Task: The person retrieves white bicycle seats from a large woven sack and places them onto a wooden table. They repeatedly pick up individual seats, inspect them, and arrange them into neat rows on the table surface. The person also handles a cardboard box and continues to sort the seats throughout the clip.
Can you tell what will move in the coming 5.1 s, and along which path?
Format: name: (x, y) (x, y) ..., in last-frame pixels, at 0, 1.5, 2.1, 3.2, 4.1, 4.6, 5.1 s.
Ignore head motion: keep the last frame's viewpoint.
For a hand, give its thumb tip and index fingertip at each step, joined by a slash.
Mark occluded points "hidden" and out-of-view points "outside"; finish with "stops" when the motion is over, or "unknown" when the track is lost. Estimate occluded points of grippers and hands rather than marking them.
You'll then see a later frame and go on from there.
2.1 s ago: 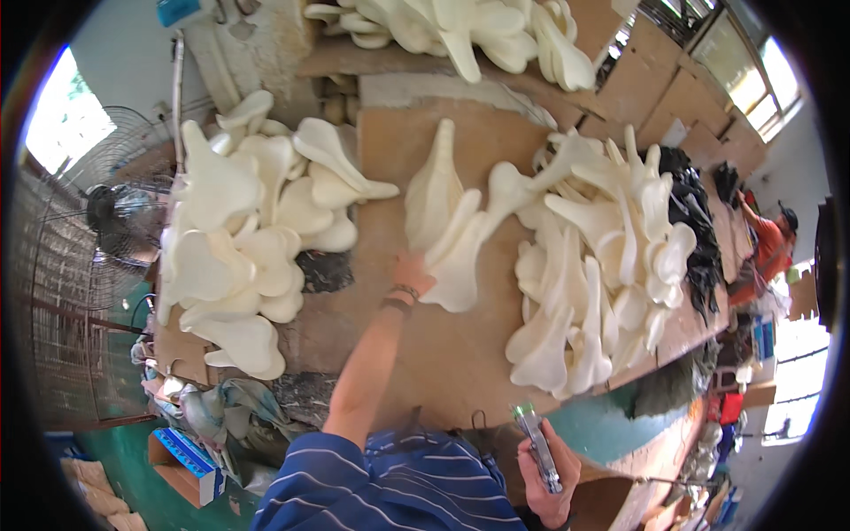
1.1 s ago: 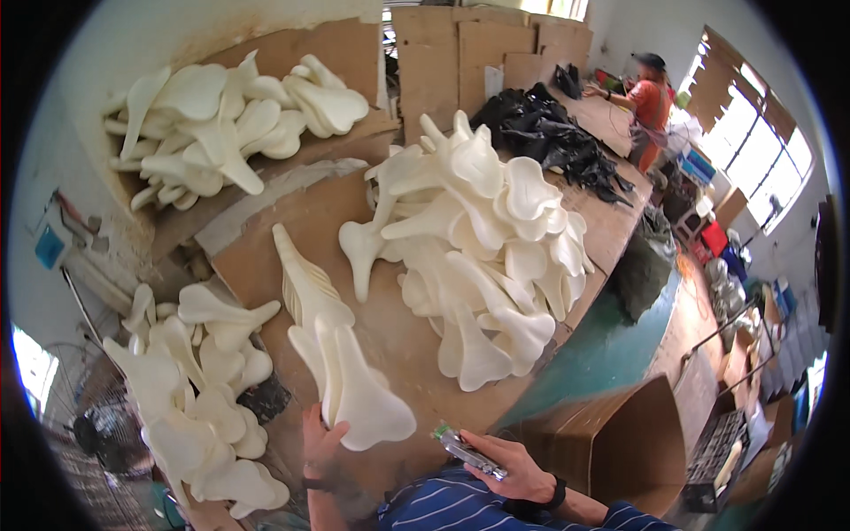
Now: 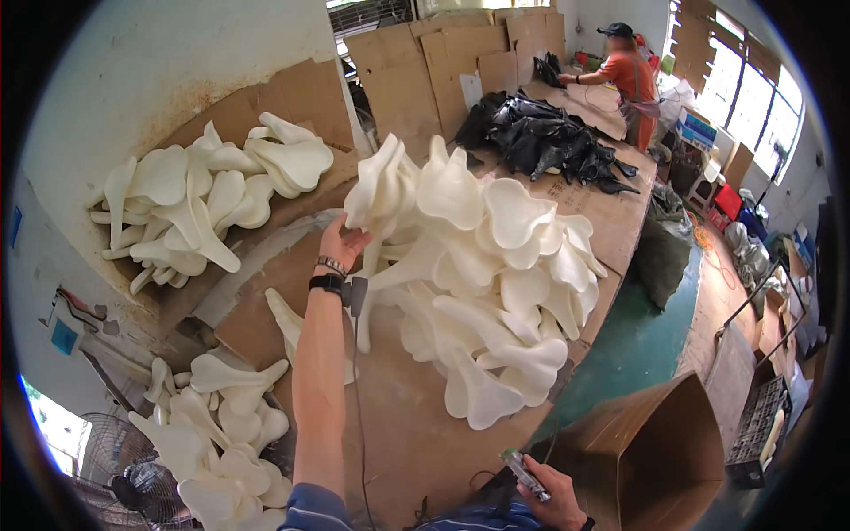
metal spray gun: (526, 475) (469, 507) (464, 506) (455, 492) (474, 497) (464, 488) (450, 482)
stack of white bicycle seats: (291, 325) (291, 325) (322, 431) (321, 400) (323, 445) (330, 351) (309, 437)
left hand: (348, 216)/(353, 218) (323, 385)/(316, 379) (326, 456)/(322, 449) (341, 427)/(330, 420) (338, 470)/(330, 465) (327, 374)/(310, 359) (335, 465)/(315, 454)
right hand: (524, 488)/(527, 458) (466, 518)/(465, 484) (469, 519)/(457, 487) (454, 502)/(445, 471) (470, 510)/(471, 477) (461, 504)/(462, 467) (446, 495)/(439, 459)

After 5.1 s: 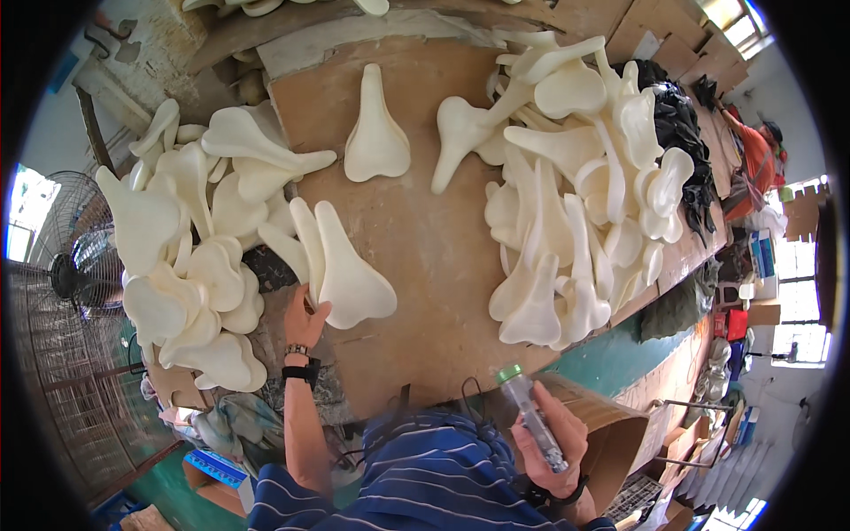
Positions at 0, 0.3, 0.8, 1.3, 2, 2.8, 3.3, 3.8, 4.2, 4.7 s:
metal spray gun: (533, 417) (556, 429) (533, 424) (528, 418) (560, 427) (517, 400) (507, 393) (500, 402) (498, 413) (516, 421)
stack of white bicycle seats: (335, 268) (332, 267) (351, 222) (407, 177) (324, 291) (401, 152) (414, 217) (411, 289) (430, 290) (468, 13)
left hand: (330, 306)/(309, 282) (325, 295)/(317, 289) (339, 257)/(324, 225) (387, 210)/(363, 186) (313, 325)/(300, 311) (366, 161)/(364, 144) (383, 236)/(373, 197) (392, 321)/(386, 283) (409, 333)/(400, 299) outside
right hand: (515, 428)/(536, 385) (530, 438)/(561, 392) (523, 439)/(540, 402) (515, 430)/(532, 389) (538, 442)/(566, 398) (507, 417)/(517, 378) (505, 404)/(513, 373) (503, 417)/(512, 386) (500, 431)/(512, 398) (515, 431)/(523, 408)

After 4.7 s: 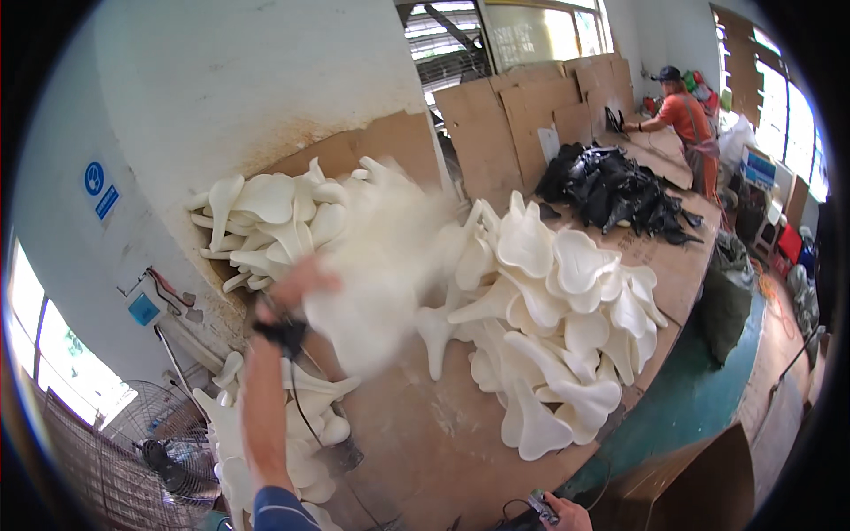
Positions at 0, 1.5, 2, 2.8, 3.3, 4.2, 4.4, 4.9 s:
metal spray gun: (543, 508) (495, 510) (496, 506) (376, 455) (350, 479) stops
stack of white bicycle seats: (376, 265) (276, 185) (276, 185) hidden hidden hidden hidden hidden
left hand: (337, 276)/(341, 261) (433, 477)/(438, 483) (450, 488)/(450, 487) (385, 455)/(395, 454) (398, 496)/(395, 495) outside outside outside
right hand: (545, 516)/(546, 497) (497, 520)/(498, 493) (501, 515)/(499, 491) (516, 504)/(524, 478) (526, 521)/(532, 501) outside/(518, 529) outside/(540, 529) (555, 514)/(550, 515)

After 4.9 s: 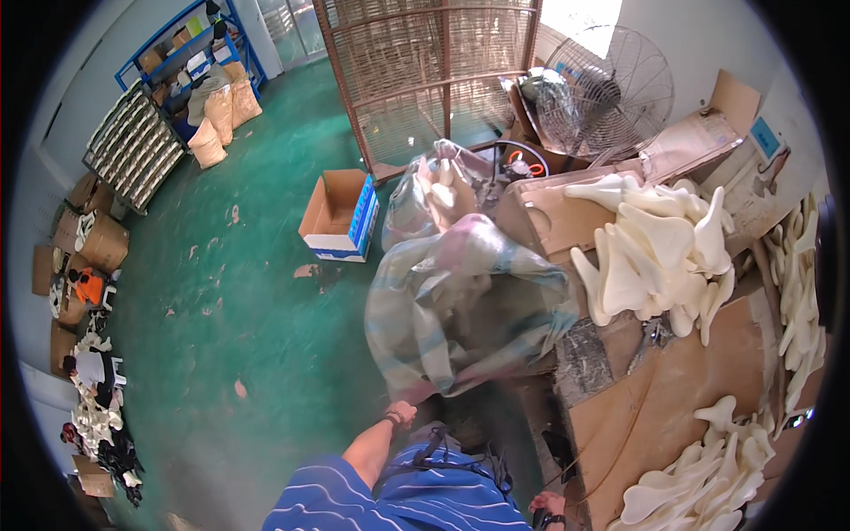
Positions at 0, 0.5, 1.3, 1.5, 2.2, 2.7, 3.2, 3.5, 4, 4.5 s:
large bundle of white bicycle seats: hidden hidden hidden hidden hidden (459, 263) (459, 263) (448, 264) (444, 267) (448, 288)
large striped woven sack: (465, 305) (465, 305) (473, 299) (476, 301) (484, 302) (476, 286) (491, 256) (488, 269) (473, 288) (473, 288)
left hand: (413, 413)/(413, 421) (389, 401)/(389, 403) (424, 359)/(424, 359) (443, 351)/(443, 351) (458, 326)/(459, 324) (422, 265)/(413, 254) (444, 266)/(436, 257) (442, 259)/(433, 253) (453, 259)/(446, 260) (447, 264)/(441, 267)
right hand: (541, 497)/(541, 494) (524, 449)/(524, 448) (525, 353)/(527, 372) (527, 353)/(524, 367) (494, 322)/(491, 332) (538, 218)/(531, 215) (532, 215)/(528, 219) (472, 256)/(478, 264) (443, 283)/(456, 284) (472, 306)/(470, 314)

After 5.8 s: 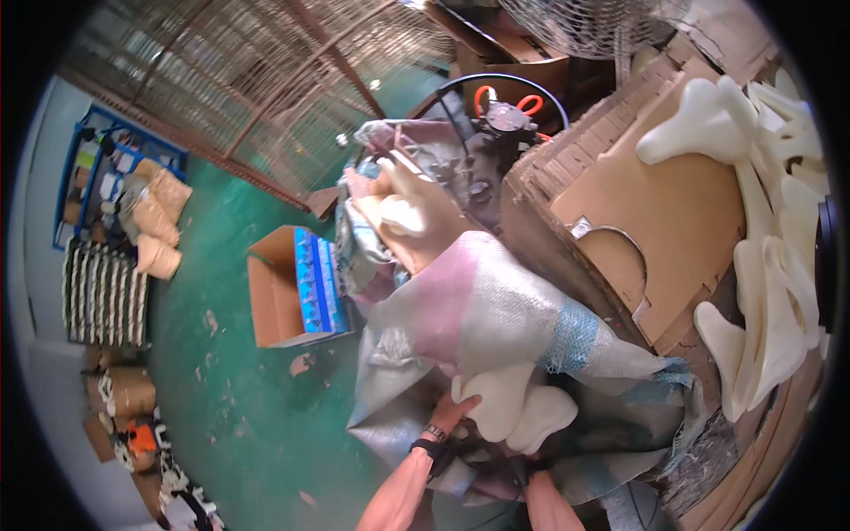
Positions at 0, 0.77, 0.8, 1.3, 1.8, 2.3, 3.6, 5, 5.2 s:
large bundle of white bicycle seats: (511, 405) (531, 477) (530, 483) outside hidden hidden hidden hidden hidden
left hand: (478, 396)/(471, 388) (493, 517)/(481, 483) (493, 526)/(482, 491) outside unknown
right hand: (499, 424)/(503, 414) (523, 503)/(527, 478) (524, 509)/(527, 483) outside unknown

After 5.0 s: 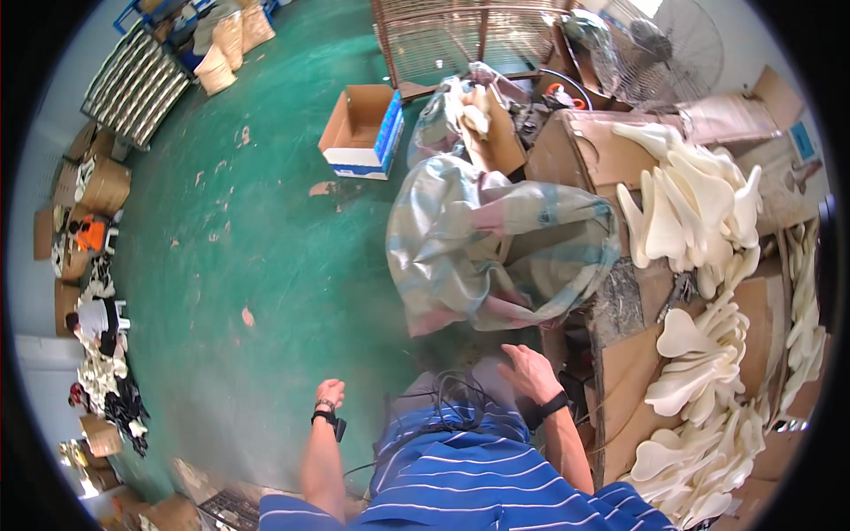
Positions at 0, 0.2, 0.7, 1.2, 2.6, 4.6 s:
blue and white cardboard box: (363, 131) (363, 131) (363, 131) (363, 131) (362, 132) (618, 38)
left hand: (342, 384)/(336, 381) (333, 402)/(330, 401) (341, 391)/(341, 389) (303, 291)/(303, 293) (336, 163)/(337, 167) (365, 100)/(366, 102)
right hand: (501, 370)/(507, 349) (459, 344)/(463, 329) (468, 309)/(473, 316) (463, 275)/(463, 279) (337, 273)/(340, 288) (305, 201)/(306, 204)

